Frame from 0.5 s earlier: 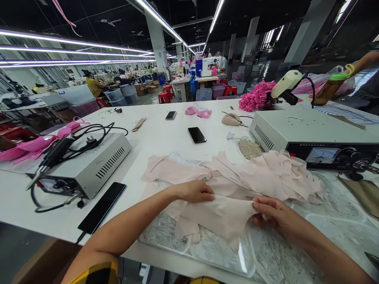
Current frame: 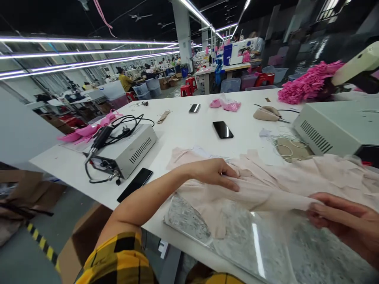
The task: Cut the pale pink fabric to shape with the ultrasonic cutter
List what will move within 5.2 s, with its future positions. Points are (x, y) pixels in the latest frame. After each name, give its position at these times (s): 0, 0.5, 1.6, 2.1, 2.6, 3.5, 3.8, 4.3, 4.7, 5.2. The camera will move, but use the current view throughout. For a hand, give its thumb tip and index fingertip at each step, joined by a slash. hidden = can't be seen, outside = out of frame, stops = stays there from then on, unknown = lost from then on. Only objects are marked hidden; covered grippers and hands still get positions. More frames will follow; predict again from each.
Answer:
pale pink fabric piece: (237, 199) (208, 183) (204, 192) (206, 197) (210, 185) (190, 163) stops
pale pink fabric piece: hidden hidden hidden hidden hidden (274, 176) (280, 179) (288, 176) (297, 179) (303, 247)
left hand: (238, 191)/(232, 192) (179, 177)/(184, 180) (180, 197)/(184, 199) (186, 220)/(191, 201) (173, 172)/(178, 175) (257, 170)/(265, 168) (271, 173)/(272, 168) (276, 163)/(275, 166) (274, 186)/(277, 189) (279, 266)/(271, 255)

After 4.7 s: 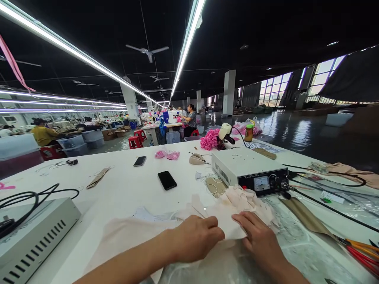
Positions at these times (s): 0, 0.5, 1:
pale pink fabric piece: (224, 222) outside outside
left hand: (212, 239)/(214, 242) outside outside
right hand: (247, 233)/(232, 220) outside outside

